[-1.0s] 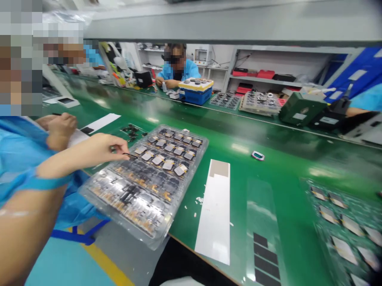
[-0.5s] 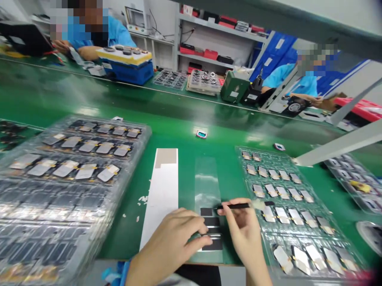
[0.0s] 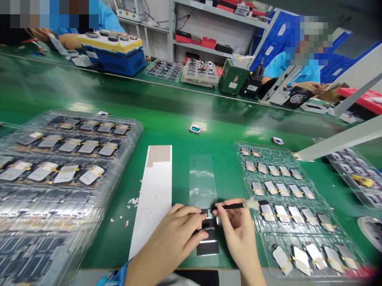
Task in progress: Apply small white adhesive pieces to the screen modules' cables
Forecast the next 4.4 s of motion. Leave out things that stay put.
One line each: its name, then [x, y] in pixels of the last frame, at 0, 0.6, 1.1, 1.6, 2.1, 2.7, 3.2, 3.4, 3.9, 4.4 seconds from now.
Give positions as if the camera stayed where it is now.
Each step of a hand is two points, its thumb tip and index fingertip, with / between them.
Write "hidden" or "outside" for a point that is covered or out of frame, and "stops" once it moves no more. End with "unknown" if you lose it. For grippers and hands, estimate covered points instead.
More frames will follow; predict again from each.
small black screen module with cable: [207, 229] [196, 214] [190, 219] [186, 209] stops
black tweezers with wrapped end: [236, 206] [237, 214] [244, 235] [233, 240] [231, 235] [231, 232] [229, 236] [229, 236] [231, 237] [234, 236]
left hand: [203, 232]/[208, 222] [187, 214]/[182, 227] [189, 218]/[198, 214] [186, 212]/[196, 186] [186, 214]/[194, 186] [185, 211]/[195, 186] [184, 213]/[194, 186] [185, 213]/[195, 186] [186, 209]/[197, 186] [186, 211]/[196, 187]
right hand: [220, 206]/[225, 204] [229, 212]/[233, 210] [221, 225]/[230, 229] [208, 221]/[219, 230] [206, 217]/[218, 226] [206, 215]/[217, 222] [203, 219]/[213, 225] [203, 219]/[213, 226] [205, 219]/[214, 226] [211, 218]/[218, 224]

